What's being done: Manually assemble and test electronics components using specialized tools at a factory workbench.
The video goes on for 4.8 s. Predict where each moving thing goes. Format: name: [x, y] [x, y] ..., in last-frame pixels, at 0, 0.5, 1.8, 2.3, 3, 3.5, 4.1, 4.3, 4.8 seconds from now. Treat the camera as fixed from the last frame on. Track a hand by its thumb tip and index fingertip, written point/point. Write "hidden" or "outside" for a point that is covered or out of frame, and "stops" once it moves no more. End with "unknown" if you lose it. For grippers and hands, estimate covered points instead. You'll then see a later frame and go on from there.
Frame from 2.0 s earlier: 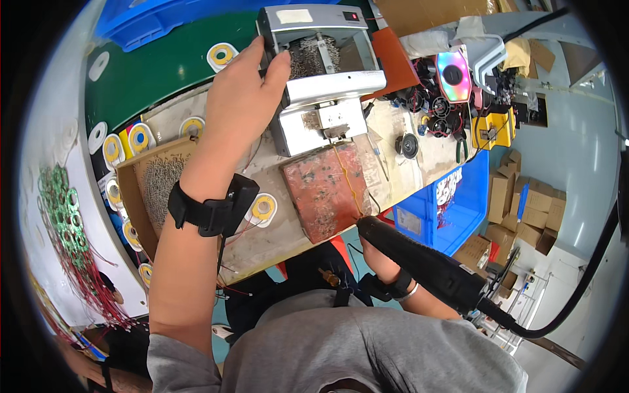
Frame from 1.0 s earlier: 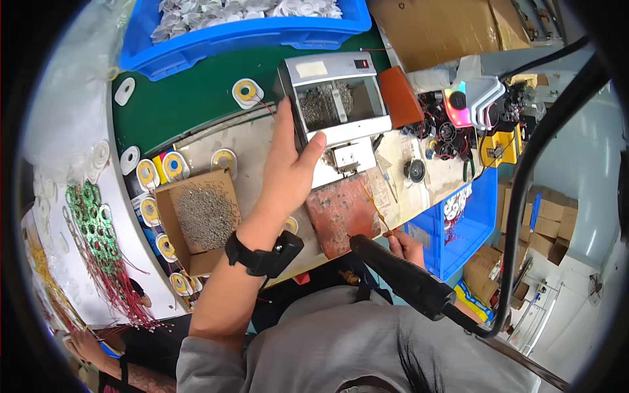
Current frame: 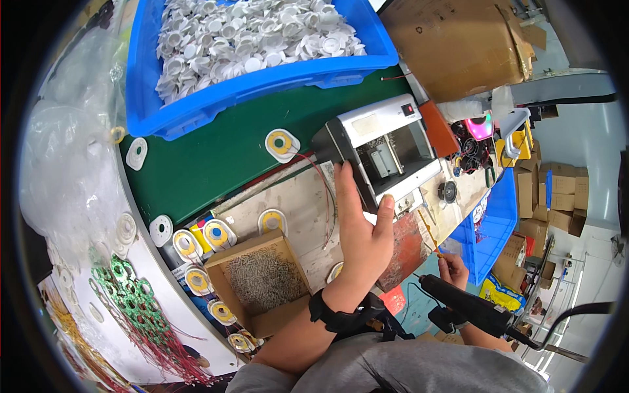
thin yellow plastic stick: [429, 231] [427, 239] [389, 99] [385, 108] [449, 103] [421, 241] [405, 236] stops
silver screw feeder machine: [378, 157] [374, 158] [377, 159] [371, 162] [376, 161] [386, 162] [386, 168] stops
left hand: [385, 196]/[345, 164] [390, 203]/[355, 174] [384, 201]/[348, 172] [387, 203]/[349, 176] [388, 207]/[350, 180] [383, 195]/[345, 170] stops
right hand: [440, 260]/[440, 259] [439, 261]/[439, 259] [420, 132]/[416, 111] [415, 134]/[407, 113] [451, 146]/[443, 132] [439, 253]/[434, 245] [421, 265]/[421, 257] [419, 265]/[419, 258] [413, 265]/[415, 258]

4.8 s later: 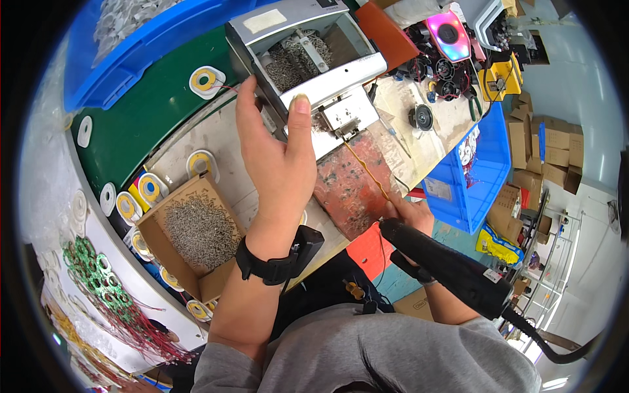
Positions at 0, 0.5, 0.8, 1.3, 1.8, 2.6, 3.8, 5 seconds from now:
right hand: [386, 205]/[387, 196] [385, 206]/[386, 198] [383, 201]/[384, 191] [381, 208]/[379, 192] [368, 203]/[367, 196] [369, 201]/[370, 194] [363, 198]/[363, 194] [358, 180]/[360, 177]

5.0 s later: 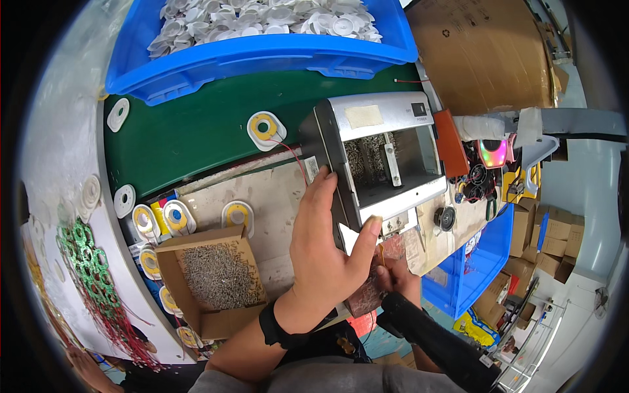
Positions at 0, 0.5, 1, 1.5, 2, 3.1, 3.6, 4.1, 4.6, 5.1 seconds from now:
thin yellow plastic stick: [381, 255] hidden hidden hidden [390, 290] [440, 193] [420, 218] [408, 231] [423, 242] [458, 279]
worn red square block: [374, 280] [374, 280] [374, 280] [374, 280] [374, 280] [374, 280] [374, 280] [379, 280] [401, 295] [425, 320]
silver screw feeder machine: [375, 163] [375, 165] [376, 168] [376, 169] [379, 164] [375, 186] stops
left hand: [370, 223]/[331, 177] [374, 229]/[335, 183] [374, 235]/[336, 191] [373, 235]/[336, 191] [371, 234]/[334, 187] [373, 224]/[310, 171] [330, 219]/[285, 176] [333, 258]/[325, 236] [353, 272]/[328, 253] [376, 315]/[356, 293]
right hand: [378, 267]/[379, 263] [379, 263]/[383, 263] [379, 261]/[382, 254] [382, 259]/[383, 255] [386, 301]/[387, 296] [440, 252]/[439, 241] [414, 245]/[405, 242] [407, 256]/[397, 252] [414, 271]/[406, 269] [447, 306]/[438, 304]

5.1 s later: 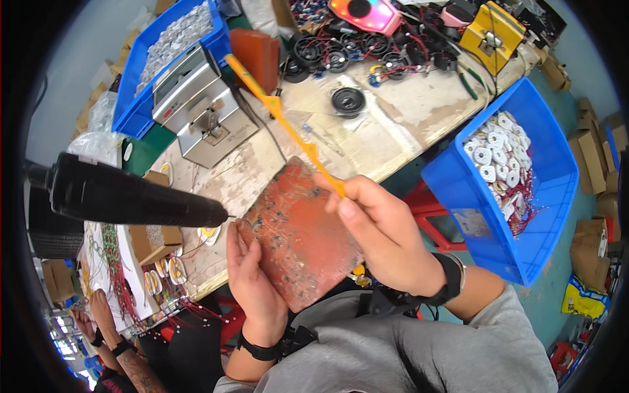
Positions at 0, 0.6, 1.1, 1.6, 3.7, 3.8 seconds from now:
thin yellow plastic stick: [285, 124] [467, 70] [495, 79] [468, 83] [226, 50] [223, 48]
worn red square block: [303, 234] [419, 116] [430, 123] [419, 110] stops
left hand: [254, 241]/[238, 216] [384, 89]/[360, 77] [370, 99]/[378, 94] [338, 218]/[336, 192] [170, 126]/[185, 129] [169, 126]/[185, 128]
right hand: [344, 201]/[335, 206] [466, 100]/[456, 99] [479, 106]/[471, 106] [464, 130]/[448, 127] [232, 72]/[225, 80] [232, 71]/[225, 80]

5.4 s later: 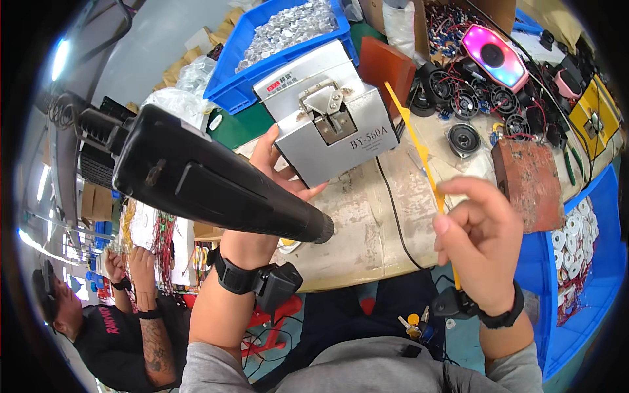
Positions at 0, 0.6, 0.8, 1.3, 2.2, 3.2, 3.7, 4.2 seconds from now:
thin yellow plastic stick: [424, 162] [425, 218] [406, 217] [373, 198] [368, 200] [372, 194] [367, 197] [359, 207]
left hand: [271, 128]/[298, 135] [279, 159]/[289, 131] [278, 143]/[292, 133] [275, 129]/[299, 139] [279, 140]/[291, 134] stops
right hand: [434, 223]/[435, 187] [442, 283]/[448, 263] [423, 275]/[422, 252] [388, 249]/[379, 221] [377, 247]/[373, 219] [365, 199]/[362, 178] [356, 188]/[352, 170] [350, 185]/[350, 167]

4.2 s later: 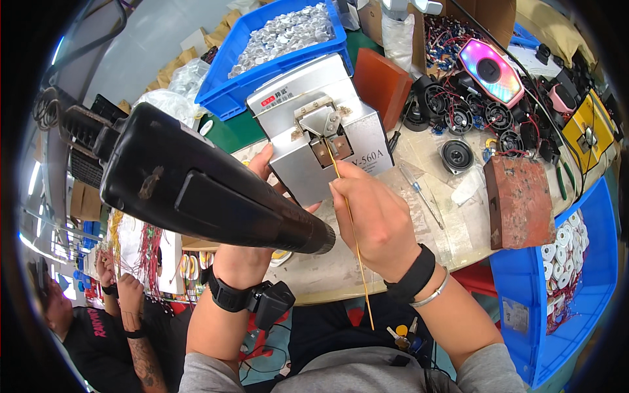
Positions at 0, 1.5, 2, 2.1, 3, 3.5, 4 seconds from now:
thin yellow plastic stick: [351, 224] [371, 197] [362, 222] [362, 224] [352, 228] [354, 235] [339, 231]
left hand: [269, 150]/[287, 150] [273, 147]/[287, 150] [264, 147]/[287, 151] [266, 148]/[287, 153] [272, 142]/[287, 148] [261, 151]/[278, 145] [274, 165]/[276, 147]
right hand: [342, 201]/[343, 183] [343, 170]/[344, 153] [341, 173]/[342, 158] [340, 174]/[342, 158] [337, 175]/[337, 156] [336, 186]/[337, 166] [330, 173]/[328, 156]

